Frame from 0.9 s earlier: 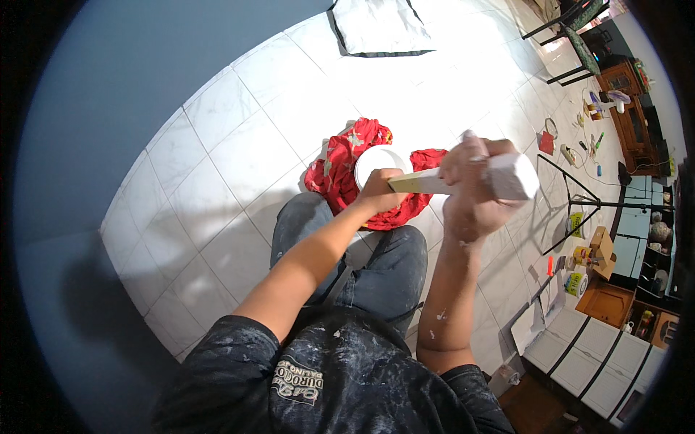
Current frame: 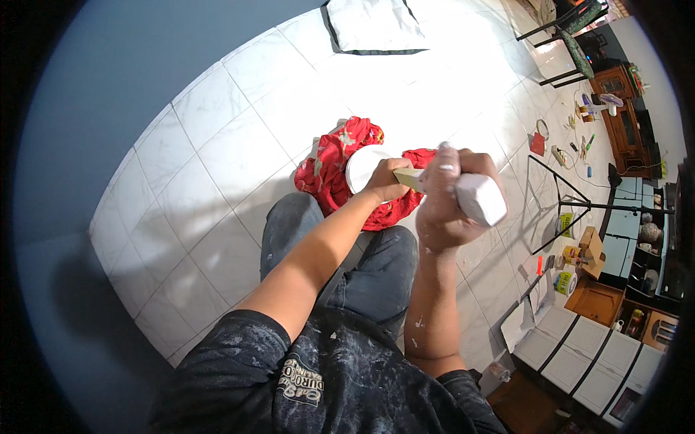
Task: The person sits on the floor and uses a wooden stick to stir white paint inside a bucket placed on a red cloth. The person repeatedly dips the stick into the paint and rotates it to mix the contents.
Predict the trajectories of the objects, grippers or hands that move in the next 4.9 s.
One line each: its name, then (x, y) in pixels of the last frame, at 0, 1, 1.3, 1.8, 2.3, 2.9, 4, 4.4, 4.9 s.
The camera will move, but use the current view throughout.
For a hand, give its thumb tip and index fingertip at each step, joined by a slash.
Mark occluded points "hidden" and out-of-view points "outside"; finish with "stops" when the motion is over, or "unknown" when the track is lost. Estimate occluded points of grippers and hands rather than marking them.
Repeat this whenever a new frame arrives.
long paint-stained wooden stick: (416, 179) (434, 174) (441, 189) (443, 190) (419, 187) (422, 180) (442, 186) (318, 110) (352, 193)
left hand: (412, 176)/(409, 177) (414, 175)/(411, 173) (414, 198)/(404, 196) (410, 193)/(402, 194) (396, 188)/(394, 186) (395, 182)/(391, 180) (423, 190)/(417, 191) (381, 151)/(373, 149) (375, 189)/(372, 194)
right hand: (452, 151)/(448, 172) (489, 145)/(482, 158) (517, 150)/(515, 165) (528, 152)/(519, 168) (491, 156)/(485, 177) (501, 154)/(494, 175) (513, 140)/(499, 156) (326, 115)/(354, 97) (303, 238)/(301, 217)

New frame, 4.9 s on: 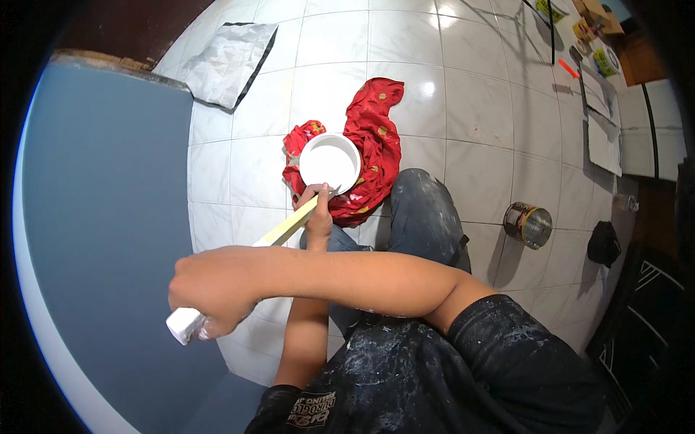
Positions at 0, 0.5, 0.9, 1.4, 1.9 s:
long paint-stained wooden stick: (274, 235) (264, 168) (252, 205) (250, 210) (254, 227)
left hand: (324, 186)/(328, 190) (317, 141)/(321, 150) (303, 178)/(307, 184) (320, 176)/(323, 177) (208, 209)/(227, 194)
right hand: (213, 328)/(208, 316) (179, 234)/(173, 222) (168, 269)/(167, 250) (459, 186)/(477, 164) (542, 231)/(544, 227)

